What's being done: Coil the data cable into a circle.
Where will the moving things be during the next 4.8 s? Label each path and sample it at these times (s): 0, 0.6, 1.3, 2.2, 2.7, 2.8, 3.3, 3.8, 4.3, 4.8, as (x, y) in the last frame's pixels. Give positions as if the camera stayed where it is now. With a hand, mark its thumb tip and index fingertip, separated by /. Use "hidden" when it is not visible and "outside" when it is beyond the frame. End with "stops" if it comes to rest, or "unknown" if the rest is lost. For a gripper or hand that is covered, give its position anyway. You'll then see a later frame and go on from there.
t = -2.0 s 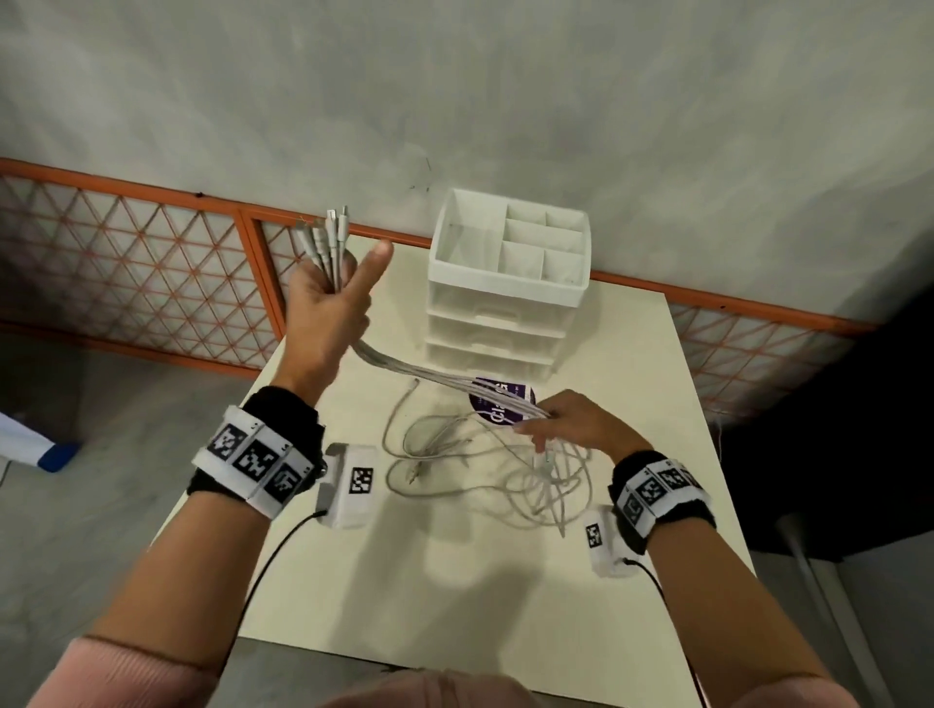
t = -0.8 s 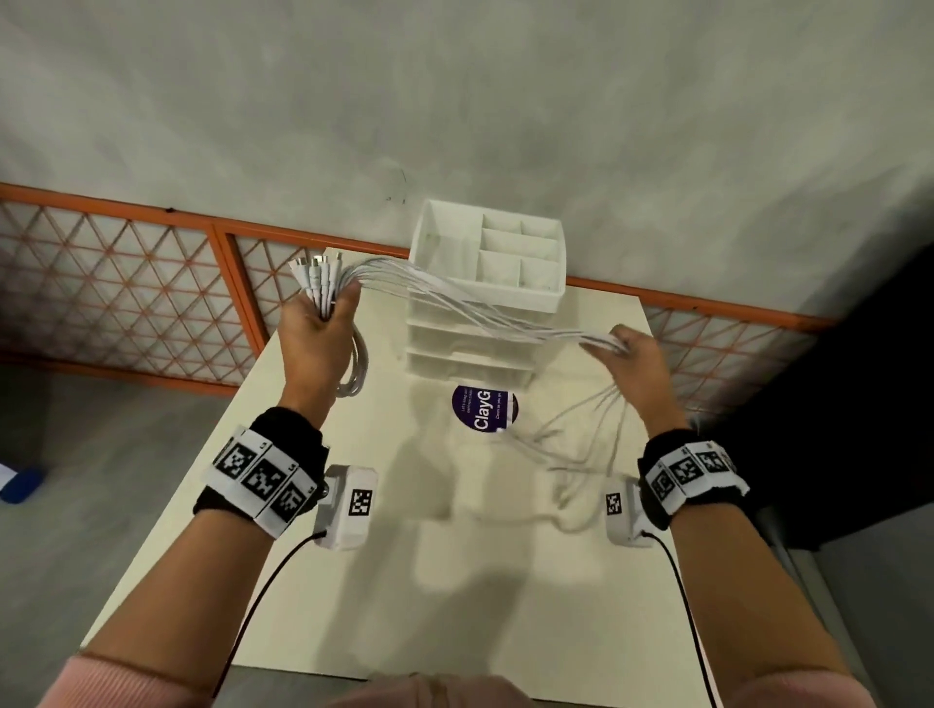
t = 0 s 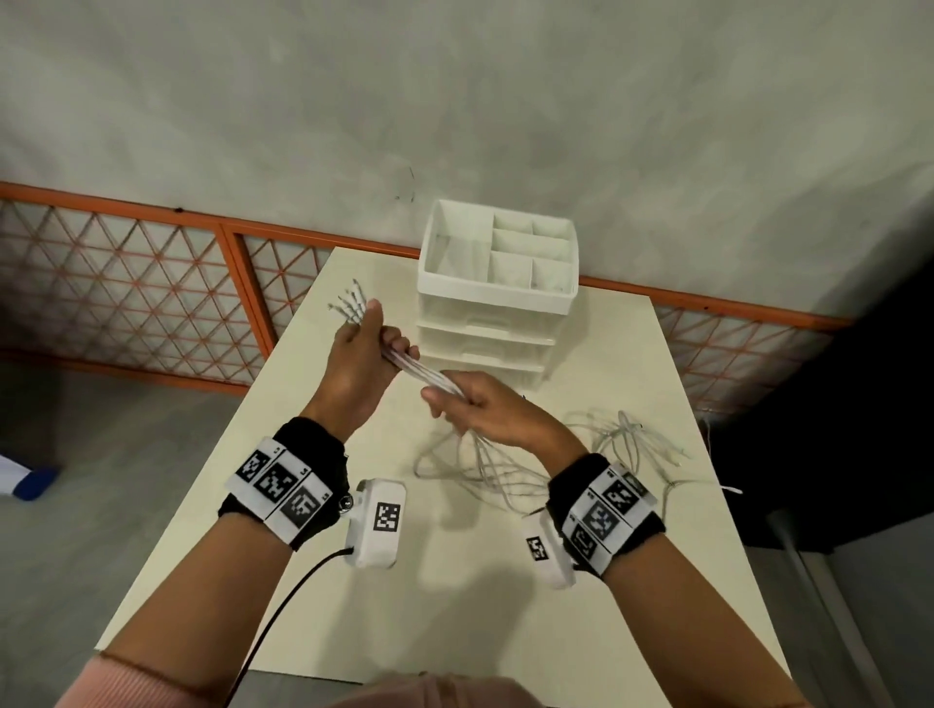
white data cable bundle: (438, 382) (504, 415) (493, 385) (454, 367) (453, 401) (467, 407) (487, 402) (508, 381) (502, 394) (500, 397)
left hand: (375, 301)/(383, 328) (452, 349)/(441, 408) (479, 336)/(471, 367) (414, 293)/(430, 319) (436, 302)/(426, 339) (465, 313)/(449, 347) (480, 306)/(469, 354) (519, 332)/(542, 368) (516, 350)/(533, 394) (520, 355)/(549, 386)
right hand: (419, 392)/(431, 417) (458, 331)/(481, 375) (496, 313)/(488, 337) (485, 364)/(477, 400) (533, 390)/(521, 409) (538, 369)/(526, 380) (545, 348)/(529, 352) (521, 342)/(533, 335) (537, 406)/(519, 367) (521, 379)/(519, 363)

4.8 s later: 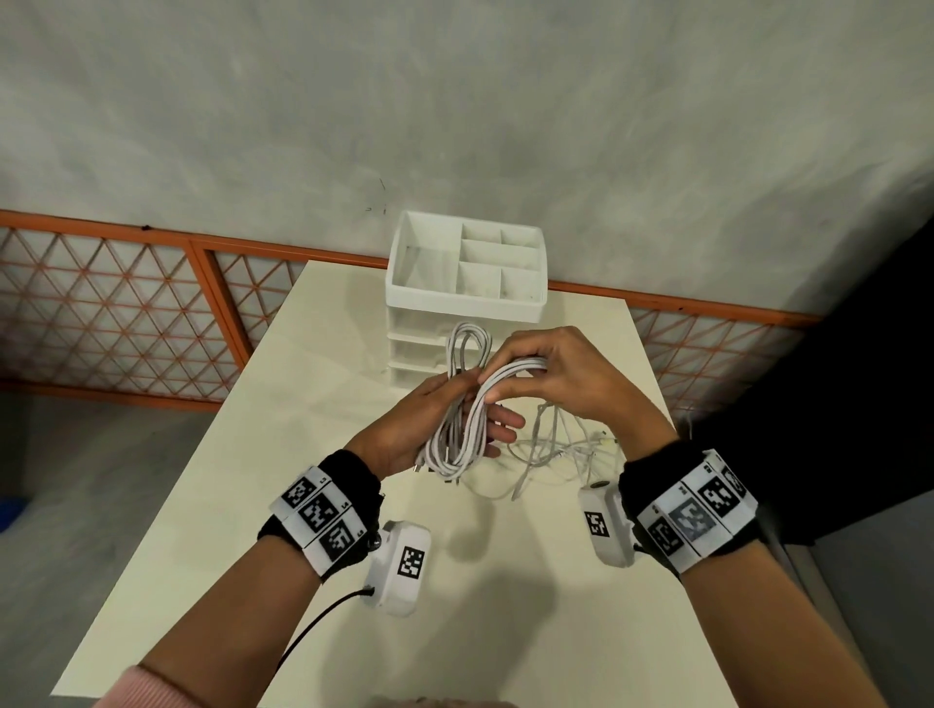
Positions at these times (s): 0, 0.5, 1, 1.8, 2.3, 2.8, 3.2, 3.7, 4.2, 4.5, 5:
white data cable bundle: (464, 413) (472, 420) (459, 401) (466, 373) (470, 383) (443, 364) (427, 355) (380, 342) (377, 370) (385, 368) (444, 376)
left hand: (483, 369)/(513, 400) (500, 372)/(512, 401) (472, 371)/(454, 412) (475, 365)/(454, 407) (496, 369)/(516, 395) (469, 341)/(482, 374) (449, 324)/(459, 353) (383, 309)/(410, 338) (365, 319)/(372, 339) (389, 311)/(391, 335) (464, 347)/(483, 381)
right hand: (483, 394)/(482, 378) (495, 400)/(492, 384) (502, 360)/(511, 400) (520, 342)/(503, 350) (516, 321)/(479, 339) (530, 312)/(472, 325) (442, 407)/(439, 397) (439, 370)/(427, 363) (434, 446)/(410, 399) (474, 409)/(457, 381) (452, 382)/(465, 328)

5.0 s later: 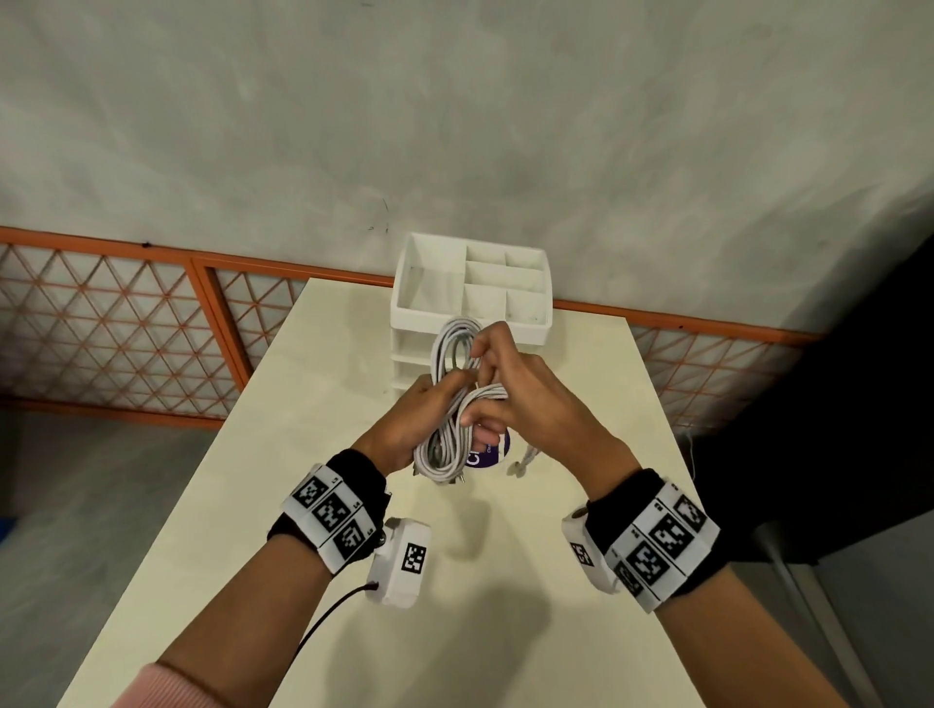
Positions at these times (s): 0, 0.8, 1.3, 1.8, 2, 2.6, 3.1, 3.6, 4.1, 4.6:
white data cable bundle: (454, 404) (453, 428) (457, 449) (451, 423) (459, 427) (448, 433) (463, 410) (464, 415) (457, 430) (472, 467)
left hand: (473, 375)/(492, 409) (482, 384)/(468, 443) (496, 444)/(465, 463) (482, 392)/(469, 430) (492, 408)/(490, 442) (490, 428)/(504, 417) (491, 393)/(494, 407) (490, 400)/(494, 409) (451, 350)/(454, 359) (465, 379)/(446, 405)
right hand: (462, 411)/(476, 357) (479, 379)/(477, 418) (460, 380)/(482, 374) (496, 374)/(500, 379) (492, 376)/(492, 384) (474, 380)/(478, 392) (436, 450)/(434, 415) (429, 453)/(439, 427) (429, 460)/(448, 454) (455, 490)/(463, 484)

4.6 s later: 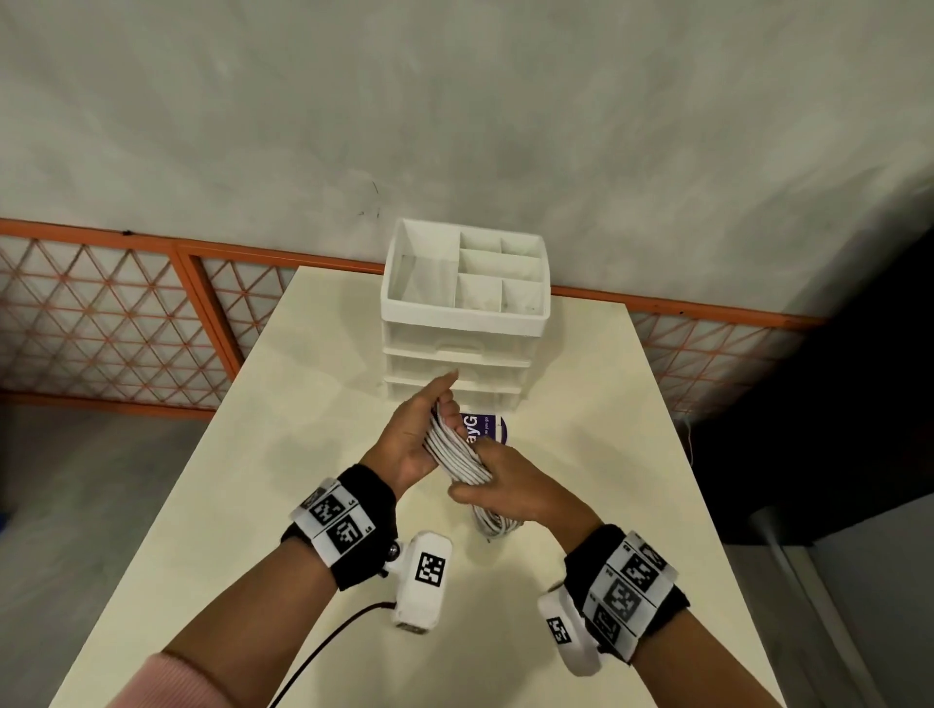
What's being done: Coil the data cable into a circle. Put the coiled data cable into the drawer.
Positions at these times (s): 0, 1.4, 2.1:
white data cable bundle: (467, 467) (499, 388) (461, 387)
clear plastic drawer: (461, 374) (454, 384) (437, 382)
left hand: (459, 375)/(440, 403) (433, 404)/(457, 419) (432, 408)/(462, 421)
right hand: (450, 491)/(459, 485) (483, 399)/(482, 399) (444, 380)/(455, 382)

